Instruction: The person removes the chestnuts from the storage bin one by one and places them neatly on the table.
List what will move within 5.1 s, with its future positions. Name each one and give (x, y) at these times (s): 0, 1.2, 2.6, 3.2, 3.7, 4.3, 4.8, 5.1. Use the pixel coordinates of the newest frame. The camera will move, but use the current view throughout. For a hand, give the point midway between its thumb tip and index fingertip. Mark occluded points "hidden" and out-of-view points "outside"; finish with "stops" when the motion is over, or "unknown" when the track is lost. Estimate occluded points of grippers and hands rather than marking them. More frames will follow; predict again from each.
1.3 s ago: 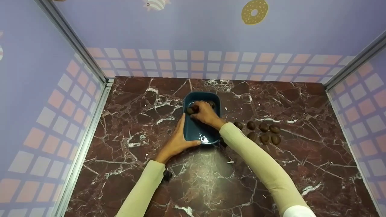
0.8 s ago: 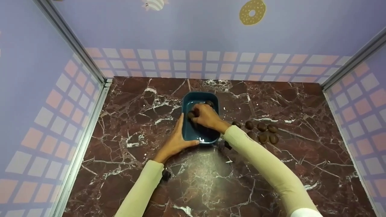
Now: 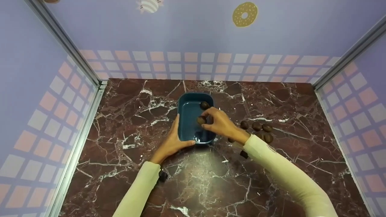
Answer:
brown chestnut: (201, 121) (225, 130) (236, 146) (233, 149) stops
right hand: (200, 118) (224, 129) (235, 144) (233, 148) (234, 133) (215, 117) (206, 112) (204, 107)

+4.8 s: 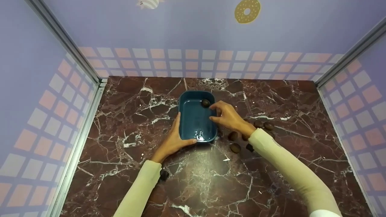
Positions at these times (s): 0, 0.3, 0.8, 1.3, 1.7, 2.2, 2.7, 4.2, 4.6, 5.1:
brown chestnut: (206, 103) (206, 103) (206, 103) (205, 104) (198, 113) (197, 118) (196, 121) (231, 128) (240, 133) (248, 140)
right hand: (207, 110) (205, 105) (202, 102) (199, 104) (196, 110) (196, 115) (195, 119) (228, 127) (238, 131) (246, 139)

